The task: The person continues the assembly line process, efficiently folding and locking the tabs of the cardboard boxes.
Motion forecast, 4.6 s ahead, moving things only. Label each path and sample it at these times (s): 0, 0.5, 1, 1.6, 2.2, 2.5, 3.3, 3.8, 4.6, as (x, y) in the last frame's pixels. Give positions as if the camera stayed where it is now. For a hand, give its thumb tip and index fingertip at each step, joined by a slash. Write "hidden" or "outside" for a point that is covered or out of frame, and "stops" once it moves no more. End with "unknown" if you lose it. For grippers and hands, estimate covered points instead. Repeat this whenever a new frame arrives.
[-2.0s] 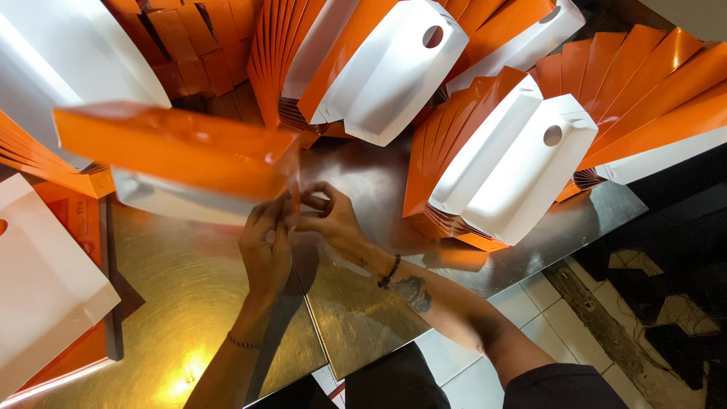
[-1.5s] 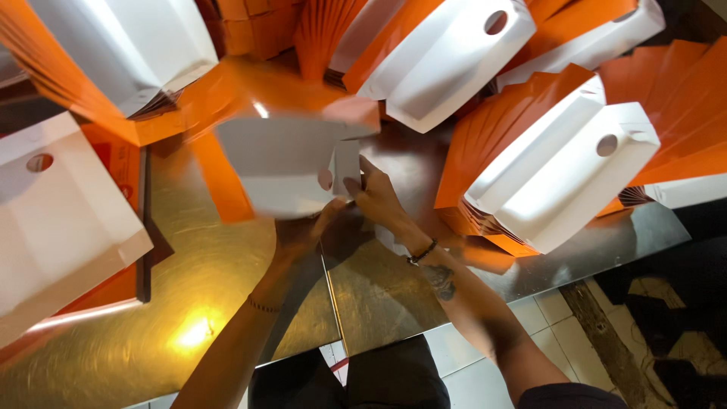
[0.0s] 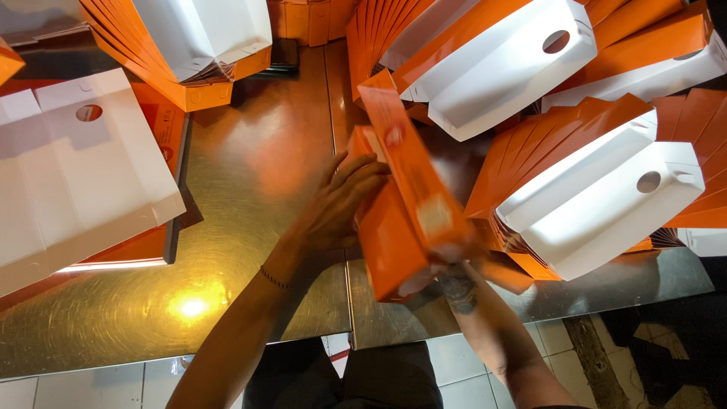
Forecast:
orange and white folded box: (403, 193) (308, 115) (220, 36) (200, 46) (200, 59) stops
orange and white pie box with round hole: (74, 176) (74, 176) (74, 176) (74, 176) (93, 203) (146, 232) (253, 245) (254, 244) (268, 259)
left hand: (370, 226)/(392, 183) (262, 160)/(295, 150) (359, 203)/(345, 203) (334, 228)/(332, 197) (206, 219)/(205, 212) (295, 221)/(292, 223) (325, 178)/(331, 173) (349, 200)/(356, 188) (361, 207)/(364, 201)
right hand: (414, 196)/(397, 175) (347, 205)/(346, 214) (221, 62)/(181, 60) (221, 105)/(170, 76) (310, 233)/(294, 208) (299, 254)/(289, 212) (366, 195)/(368, 196) (366, 193)/(361, 197) (359, 213)/(366, 213)

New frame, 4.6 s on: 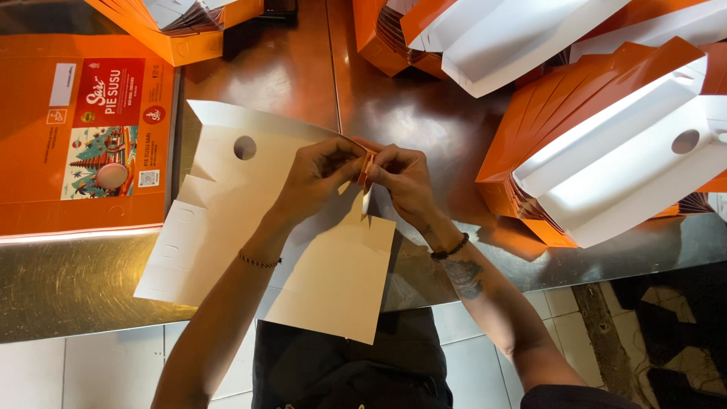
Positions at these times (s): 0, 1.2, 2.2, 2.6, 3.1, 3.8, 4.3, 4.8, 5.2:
orange and white pie box with round hole: (273, 222) (259, 126) (278, 126) (255, 96) (245, 123) (340, 73) (344, 56) (344, 57) (275, 73)
left hand: (365, 167)/(368, 160) (356, 174)/(345, 163) (347, 154)/(353, 165) (372, 169)/(374, 178) (372, 183)/(367, 158) (380, 188)/(384, 146) (350, 145)/(358, 150) (359, 150)/(363, 147) (370, 154)/(361, 134)
right hand: (363, 173)/(371, 173) (371, 168)/(359, 155) (384, 150)/(376, 149) (381, 149)/(375, 144) (362, 178)/(375, 167) (402, 144)/(409, 120) (389, 146)/(409, 128) (382, 146)/(386, 147) (371, 156)/(372, 148)

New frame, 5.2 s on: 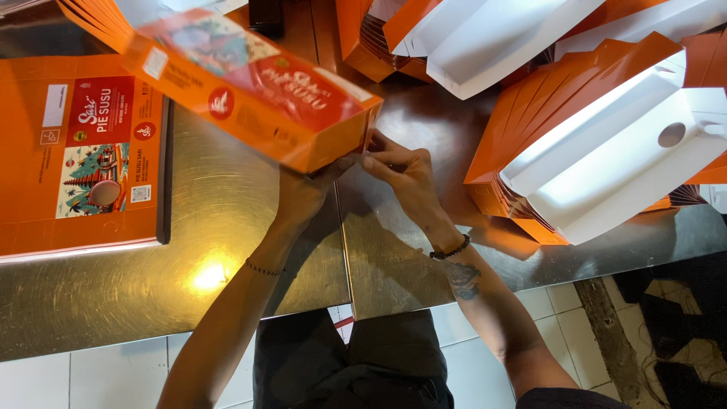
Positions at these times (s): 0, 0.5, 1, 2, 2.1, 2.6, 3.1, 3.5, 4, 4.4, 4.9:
orange and white pie box with round hole: (250, 89) (243, 118) (307, 85) (277, 149) (277, 147) (272, 145) (272, 149) (266, 168) (266, 159) (256, 128) (272, 119)
left hand: (355, 161)/(345, 142) (346, 165)/(340, 143) (331, 169)/(317, 137) (335, 156)/(338, 158) (331, 153)/(331, 151) (333, 155)/(343, 147) (348, 168)/(357, 157) (349, 176)/(351, 175) (350, 184)/(350, 172) (320, 153)/(316, 148) (364, 206)/(364, 153)
right hand: (355, 163)/(356, 155) (355, 170)/(358, 166) (402, 135)/(406, 122) (353, 172)/(360, 146) (361, 163)/(368, 157) (369, 158)/(364, 157) (362, 168)/(360, 164) (350, 190)/(356, 181) (351, 178)/(371, 173) (340, 187)/(343, 163) (343, 179)/(349, 146)

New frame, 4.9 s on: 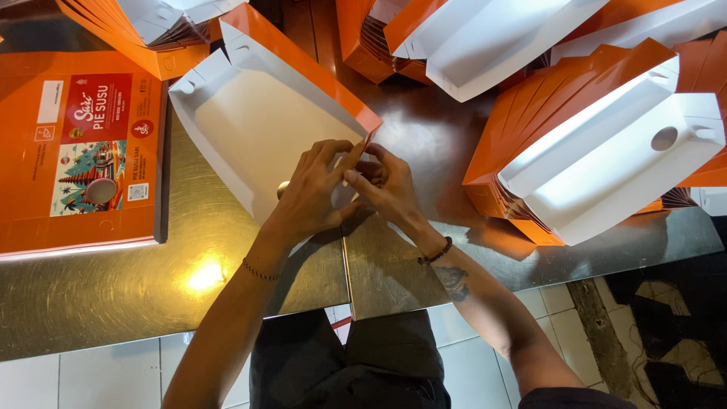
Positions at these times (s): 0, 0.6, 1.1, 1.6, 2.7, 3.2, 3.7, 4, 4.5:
orange and white pie box with round hole: (273, 119) (290, 130) (257, 172) (261, 164) (273, 164) (269, 164) (342, 102) (360, 80) (293, 86)
left hand: (364, 207)/(364, 154) (336, 168)/(340, 173) (330, 158)/(340, 169) (340, 165)/(343, 178) (342, 179)/(345, 185) (353, 188)/(341, 196) (352, 228)/(368, 182) (342, 156)/(339, 159) (341, 152)/(330, 188)
right hand: (344, 180)/(349, 147) (372, 157)/(371, 144) (351, 173)/(348, 167) (350, 179)/(351, 178) (348, 188)/(353, 182) (345, 191)/(355, 164) (395, 140)/(420, 109) (409, 134)/(441, 109) (355, 184)/(362, 166)

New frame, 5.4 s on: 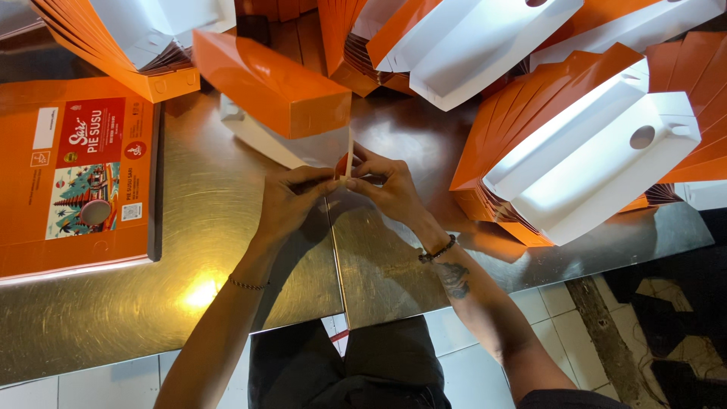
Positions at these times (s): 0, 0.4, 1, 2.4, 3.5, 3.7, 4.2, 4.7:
orange and white pie box with round hole: (278, 102) (266, 107) (318, 77) (444, 147) (394, 49) (520, 25) (475, 4) outside
left hand: (342, 186)/(338, 175) (344, 186)/(344, 175) (355, 202)/(353, 191) (341, 211)/(358, 182) (300, 177)/(309, 186) (333, 208)/(333, 205) (327, 213)/(329, 209) (321, 214)/(317, 220)
right hand: (340, 185)/(342, 182) (343, 189)/(348, 186) (383, 151)/(401, 126) (455, 150)/(447, 159) (347, 202)/(350, 202) (384, 168)/(390, 167) (317, 116)/(310, 133) (94, 34)/(5, 16)

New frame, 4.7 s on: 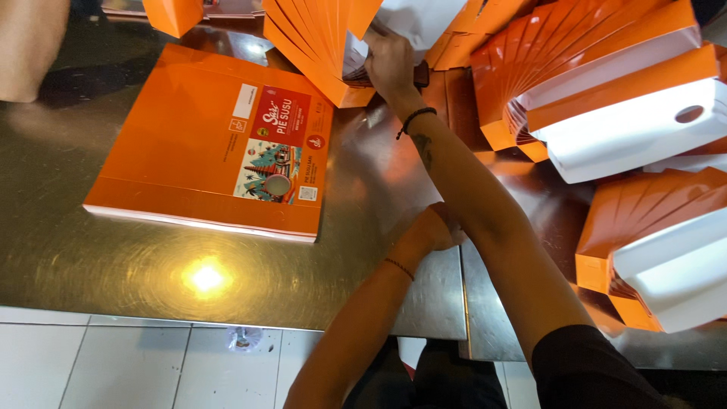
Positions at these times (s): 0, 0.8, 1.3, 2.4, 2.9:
orange and white pie box with round hole: (398, 23) (384, 43) stops
bunch of flat printed box blanks: (216, 142) (216, 142) (205, 134) (265, 135) (434, 228)
left hand: (470, 233)/(460, 238) (330, 191)/(291, 176) (330, 177)/(304, 181) (174, 274)/(184, 279) (377, 260)/(379, 237)
right hand: (378, 42)/(335, 13) (411, 190)/(392, 174) (420, 202)/(405, 187) (514, 232)/(498, 182) (580, 273)/(591, 253)

